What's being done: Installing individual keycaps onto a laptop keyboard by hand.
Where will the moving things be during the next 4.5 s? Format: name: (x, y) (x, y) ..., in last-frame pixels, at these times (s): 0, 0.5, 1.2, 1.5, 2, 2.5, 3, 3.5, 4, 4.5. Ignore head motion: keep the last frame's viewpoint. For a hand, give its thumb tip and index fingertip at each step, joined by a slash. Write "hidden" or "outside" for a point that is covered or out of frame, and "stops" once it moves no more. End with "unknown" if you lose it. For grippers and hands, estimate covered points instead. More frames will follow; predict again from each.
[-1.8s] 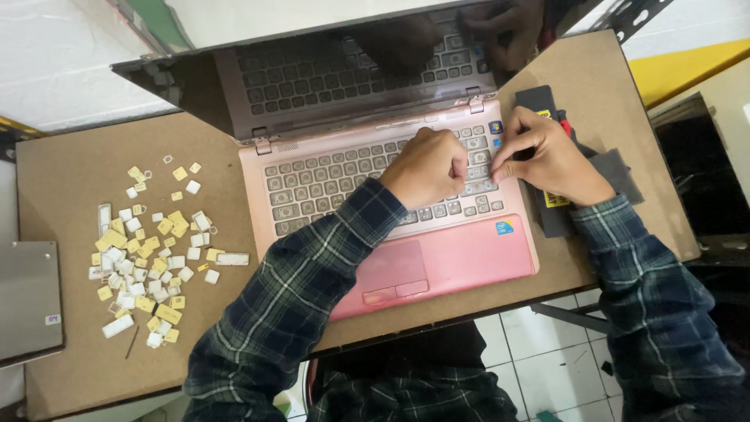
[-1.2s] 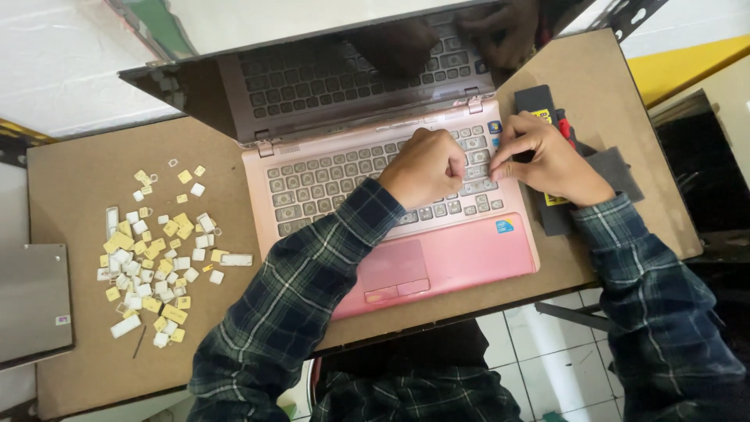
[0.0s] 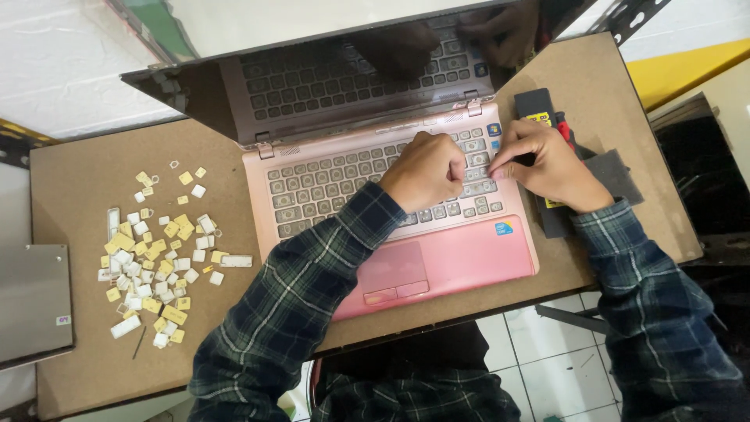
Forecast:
left hand: (455, 182)/(463, 185) (456, 182)/(464, 185) (461, 192)/(456, 192) (461, 201)/(457, 200) (464, 206)/(457, 210) (461, 204)/(461, 201) (460, 205)/(459, 204) (308, 202)/(320, 183) (172, 292)/(186, 272) (224, 267)/(226, 259)
right hand: (487, 176)/(488, 172) (485, 177)/(485, 164) (495, 183)/(498, 179) (496, 188)/(498, 185) (491, 187)/(488, 170) (487, 192)/(489, 165) (475, 196)/(484, 158) (480, 184)/(484, 156) (483, 188)/(482, 149) (482, 191)/(482, 155)

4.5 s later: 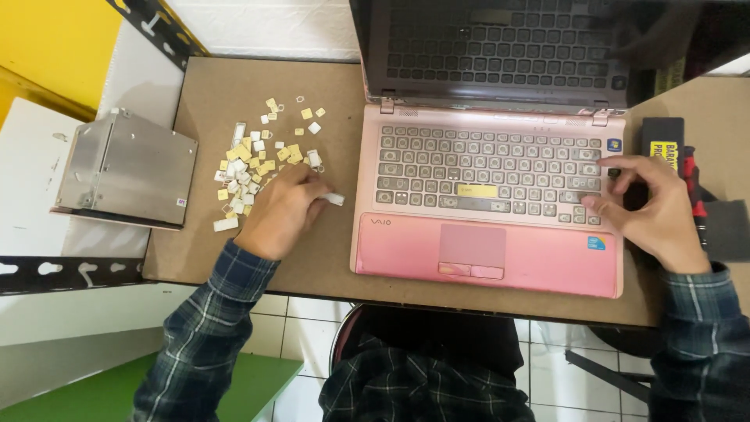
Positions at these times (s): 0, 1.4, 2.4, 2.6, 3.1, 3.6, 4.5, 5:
long yellowed keycap: (477, 191) (477, 191) (588, 197) (589, 198) (576, 199) (573, 199) (575, 198) (588, 201)
left hand: (324, 202)/(328, 195) (438, 186)/(444, 173) (581, 190)/(562, 196) (577, 191)/(561, 198) (576, 196)/(577, 183) (573, 196)/(572, 175) (561, 201)/(567, 174) (578, 211)/(586, 187)
right hand: (588, 200)/(599, 165) (620, 179)/(617, 162) (631, 175)/(637, 154) (627, 176)/(633, 154) (592, 200)/(623, 144) (585, 194)/(613, 134) (588, 200)/(613, 134) (599, 203)/(610, 140)

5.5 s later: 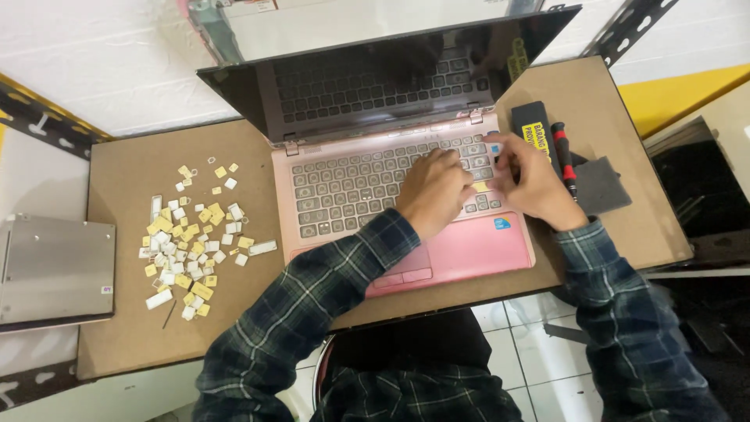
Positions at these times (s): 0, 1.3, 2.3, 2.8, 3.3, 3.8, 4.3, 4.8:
left hand: (471, 195)/(460, 195) (469, 195)/(465, 177) (468, 191)/(466, 185) (479, 190)/(474, 192) (470, 193)/(466, 184) (472, 194)/(470, 191) stops
right hand: (490, 183)/(482, 140) (490, 187)/(486, 127) (489, 185)/(488, 174) (489, 183)/(492, 177) (489, 185)/(492, 176) (492, 184)/(493, 177) (490, 187)/(489, 177) (488, 189)/(486, 176)

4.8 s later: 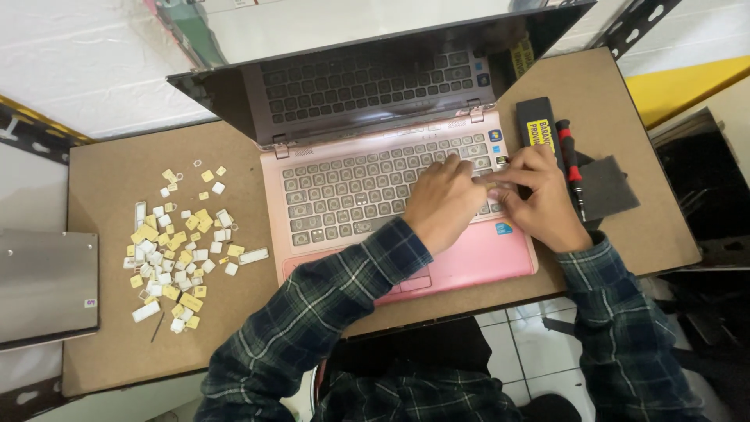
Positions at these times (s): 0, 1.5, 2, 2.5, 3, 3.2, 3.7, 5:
right hand: (488, 193)/(486, 179) (484, 192)/(483, 184) (482, 194)/(505, 155) (486, 191)/(503, 157) (485, 190)/(499, 156) (487, 187)/(500, 156) (508, 187)/(504, 149) (487, 181)/(490, 186)

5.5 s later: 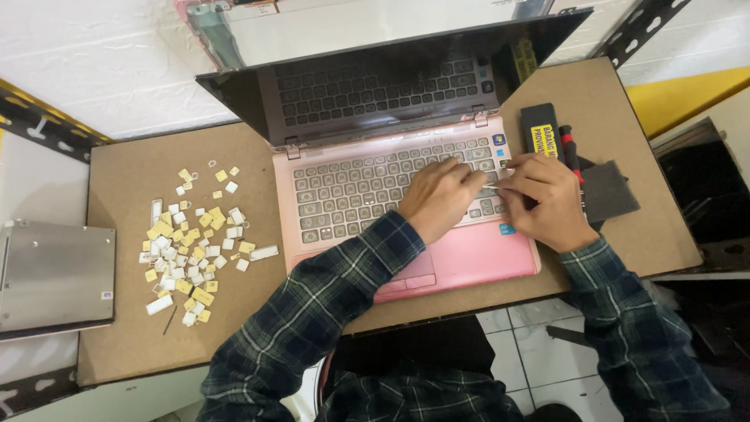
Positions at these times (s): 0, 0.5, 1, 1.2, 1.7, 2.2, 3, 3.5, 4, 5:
left hand: (473, 185)/(474, 185) (484, 182)/(484, 175) (479, 189)/(480, 177) (476, 191)/(478, 187) (474, 191)/(482, 191) (475, 198)/(476, 194) (473, 194)/(468, 172) (475, 191)/(467, 177) (474, 194)/(470, 179) (478, 212)/(482, 204)
right hand: (499, 187)/(496, 190) (507, 183)/(504, 180) (511, 181)/(500, 177) (505, 184)/(499, 182) (497, 186)/(496, 187) (496, 187)/(496, 189) (494, 206)/(490, 199) stops

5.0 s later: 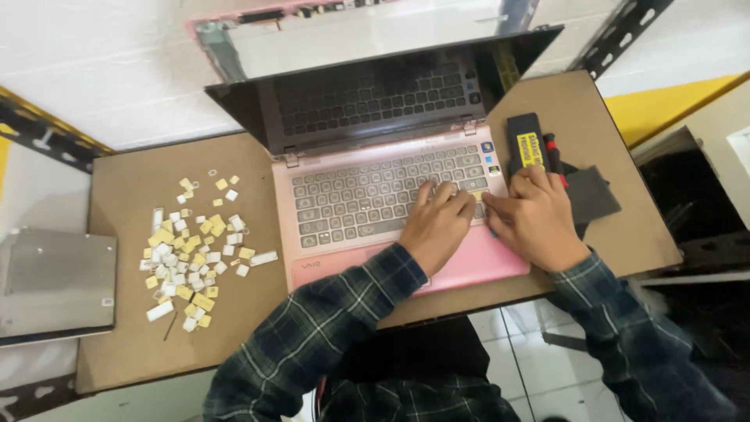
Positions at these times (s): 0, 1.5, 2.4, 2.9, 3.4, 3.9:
left hand: (467, 214)/(471, 206) (451, 217)/(461, 203) (304, 250)/(324, 217) (411, 240)/(429, 219) (455, 221)/(467, 208) (448, 222)/(463, 210)
right hand: (487, 211)/(485, 203) (487, 227)/(476, 202) (491, 223)/(480, 197) (480, 222)/(473, 199) (494, 152)/(488, 155) (451, 167)/(457, 174)

